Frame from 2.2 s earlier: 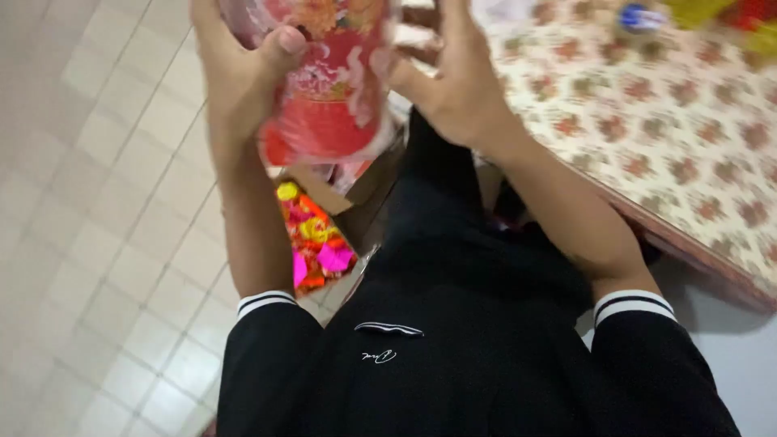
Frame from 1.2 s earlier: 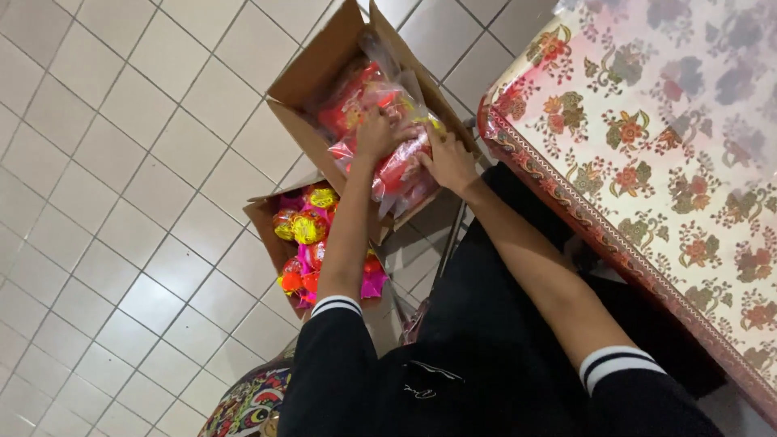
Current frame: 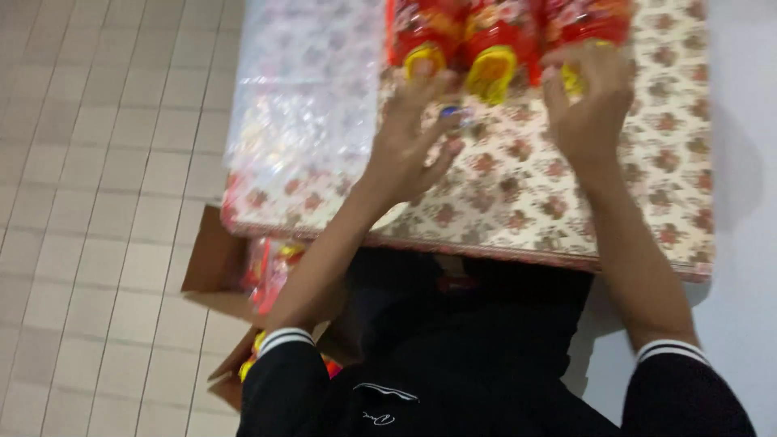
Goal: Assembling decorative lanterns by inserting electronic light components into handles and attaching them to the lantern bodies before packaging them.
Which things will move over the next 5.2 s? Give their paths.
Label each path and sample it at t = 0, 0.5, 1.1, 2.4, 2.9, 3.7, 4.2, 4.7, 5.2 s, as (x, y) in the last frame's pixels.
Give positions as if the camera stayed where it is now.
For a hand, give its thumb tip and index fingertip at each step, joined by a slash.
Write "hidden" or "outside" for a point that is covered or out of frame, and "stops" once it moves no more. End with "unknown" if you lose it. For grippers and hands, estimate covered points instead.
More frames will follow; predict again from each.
red lantern with yellow tassel: (586, 22) (553, 5) (637, 54) (547, 54) (533, 52) stops
orange handle tube: hidden hidden (468, 84) (452, 146) (452, 152) (444, 152) (445, 152) (447, 155) (440, 167)
orange handle cap: hidden hidden hidden (478, 141) (469, 150) (471, 149) (471, 149) (471, 151) (466, 164)
left hand: (463, 138)/(466, 111) (494, 151)/(501, 139) (487, 122)/(423, 49) (455, 156)/(453, 143) (452, 153)/(453, 147) (464, 171)/(456, 135) (464, 173)/(458, 137) (460, 179)/(454, 147) (439, 153)/(444, 153)
right hand: (542, 69)/(545, 62) (534, 37)/outside (702, 51)/(679, 25) (521, 82)/(532, 65) (466, 158)/(471, 139) (464, 148)/(461, 135) (468, 145)/(469, 137) (466, 139)/(470, 143) (462, 157)/(471, 167)

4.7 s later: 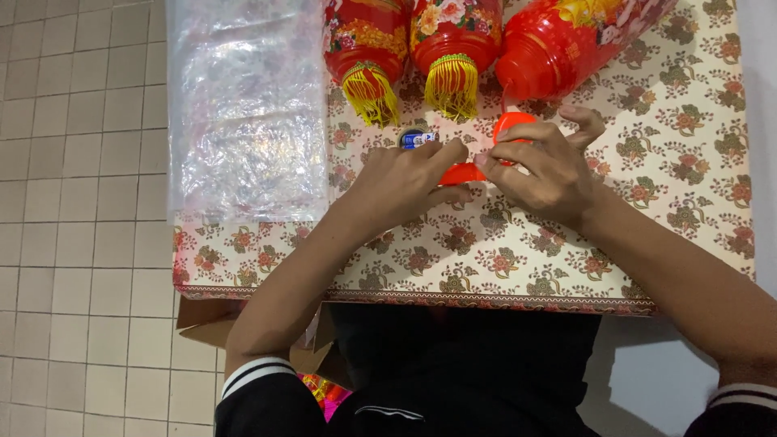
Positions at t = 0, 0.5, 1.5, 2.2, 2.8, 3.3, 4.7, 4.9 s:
orange handle tube: (449, 175) (441, 185) (419, 114) (446, 136) (431, 128) (437, 130) (457, 145) (466, 158)
orange handle cap: (482, 171) (476, 182) hidden hidden hidden hidden (514, 169) (508, 160)
blue and white battery: hidden hidden (426, 150) (479, 137) hidden hidden hidden hidden
blue and white battery: (418, 138) (418, 138) hidden hidden hidden (479, 136) (479, 141) (489, 157)
left hand: (467, 204)/(459, 160) (439, 171)/(447, 167) (420, 123)/(434, 97) (445, 147)/(460, 127) (429, 137)/(451, 115) (437, 139)/(453, 114) (447, 151)/(467, 128) (456, 161)/(478, 143)
right hand: (476, 157)/(481, 163) (471, 172)/(482, 185) (433, 143)/(419, 134) (485, 143)/(484, 125) (438, 153)/(446, 145) (496, 137)/(497, 124) (523, 186)/(507, 166) (511, 180)/(503, 149)

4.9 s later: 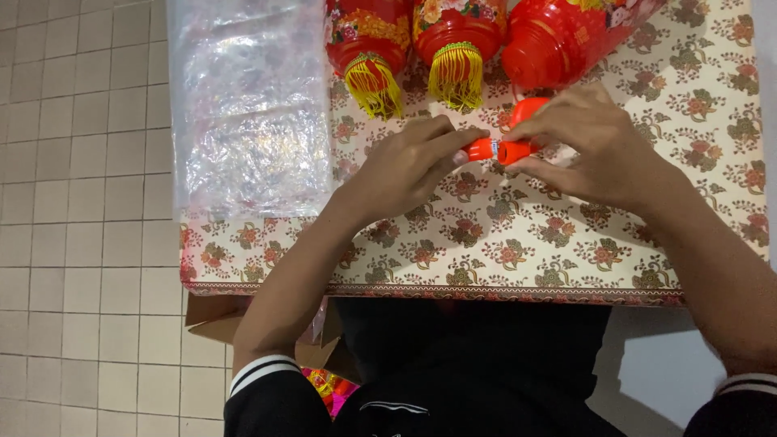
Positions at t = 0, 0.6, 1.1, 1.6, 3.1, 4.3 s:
orange handle tube: (471, 151) (467, 156) (463, 152) (460, 147) (459, 140) (471, 147)
orange handle cap: (514, 152) (500, 153) (503, 149) (506, 144) (517, 130) (509, 141)
left hand: (460, 154)/(482, 135) (468, 170)/(479, 141) (473, 165)/(479, 135) (472, 162)/(472, 130) (469, 156)/(462, 123) (473, 164)/(477, 137)
right hand: (516, 172)/(509, 140) (505, 167)/(495, 143) (503, 159)/(500, 142) (504, 152)/(501, 135) (510, 138)/(511, 120) (500, 150)/(501, 131)

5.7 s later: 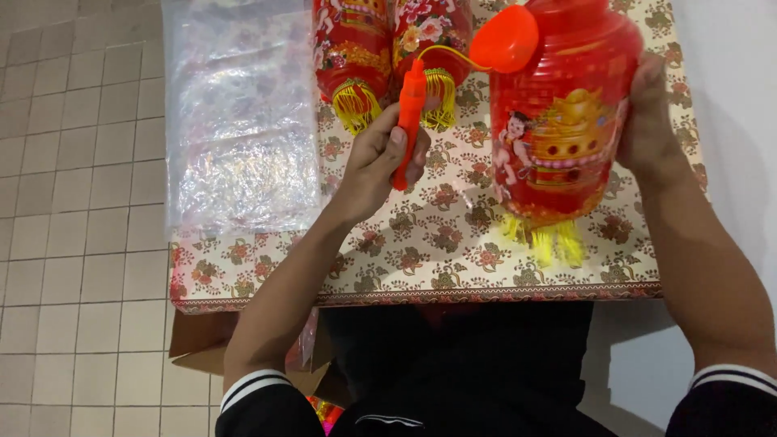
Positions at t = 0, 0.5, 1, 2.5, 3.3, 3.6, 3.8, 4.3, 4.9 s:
red lantern with yellow tassel: (562, 121) (527, 139) (528, 139) (538, 55) stops
orange handle tube: (407, 136) (395, 127) (397, 128) (441, 170) (442, 162) (444, 162) (444, 164) (438, 171) (438, 168)
orange handle cap: (415, 78) (405, 85) (407, 85) (468, 164) stops
left hand: (402, 130)/(435, 98) (387, 127)/(418, 133) (387, 122)/(420, 131) (442, 184)/(444, 161) (442, 170)/(444, 148) (449, 175)/(449, 151) (443, 170)/(443, 153) (448, 185)/(451, 160) (452, 178)/(441, 158)
right hand: (641, 79)/(565, 62) (584, 99)/(537, 105) (580, 90)/(551, 122) (513, 133)/(497, 83) (468, 167)/(472, 150) (463, 170)/(468, 148) (465, 173)/(473, 152) (469, 161)/(482, 162) (473, 159)/(486, 162)

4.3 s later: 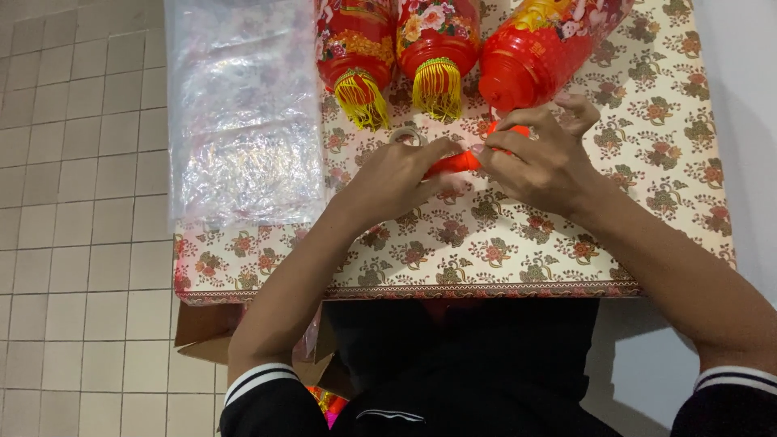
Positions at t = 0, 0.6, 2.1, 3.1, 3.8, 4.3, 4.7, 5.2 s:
orange handle tube: (444, 164) (445, 161) (454, 165) (375, 106) (411, 136) (351, 73) (376, 84) (418, 127)
orange handle cap: (476, 159) (479, 155) (481, 159) (524, 203) hidden hidden hidden (536, 195)
blue and white battery: hidden hidden hidden (457, 129) (440, 129) (429, 129) (404, 140) (410, 137)
left hand: (454, 179)/(457, 153) (459, 171)/(448, 150) (453, 157)/(465, 152) (389, 108)/(392, 94) (414, 135)/(424, 132) (370, 84)/(365, 66) (380, 92)/(378, 68) (411, 121)/(424, 110)
right hand: (476, 154)/(490, 155) (480, 153)/(494, 155) (484, 151)/(493, 167) (465, 136)/(472, 119) (428, 155)/(422, 128) (448, 135)/(443, 120) (424, 157)/(426, 144) (550, 180)/(515, 188)

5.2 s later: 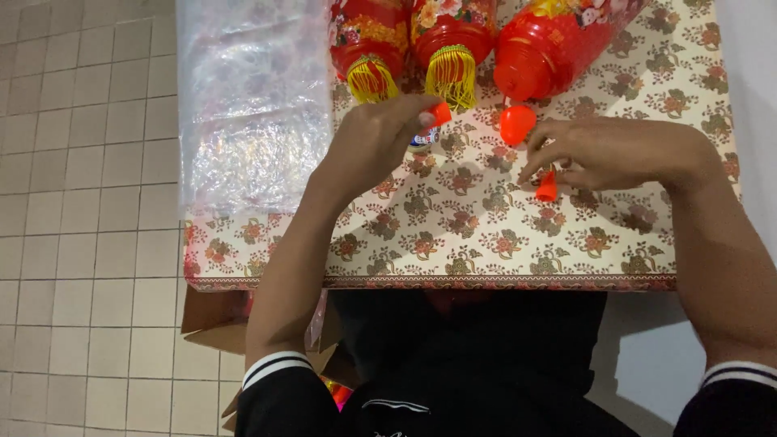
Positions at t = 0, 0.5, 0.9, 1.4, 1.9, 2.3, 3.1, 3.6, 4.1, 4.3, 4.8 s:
orange handle tube: (430, 115) (456, 147) (464, 148) (463, 146) (462, 152) (461, 149) (459, 133) stops
orange handle cap: (548, 187) (501, 150) (496, 144) (492, 144) (487, 149) (493, 145) (504, 128) (507, 122) (505, 128) (499, 131) (496, 132)
left hand: (423, 109)/(436, 98) (459, 153)/(473, 134) (463, 150)/(478, 136) (465, 154)/(477, 137) (461, 153)/(476, 142) (470, 163)/(481, 147) (466, 136)/(456, 121) (467, 144)/(449, 119) (465, 146)/(450, 120) (457, 138)/(456, 125) (461, 139)/(458, 128)
right hand: (561, 172)/(525, 180) (506, 165)/(497, 151) (496, 154)/(489, 136) (494, 152)/(490, 138) (493, 159)/(492, 144) (490, 150)/(483, 139) (492, 143)/(493, 122) (497, 135)/(490, 110) (492, 141)/(488, 113) stops

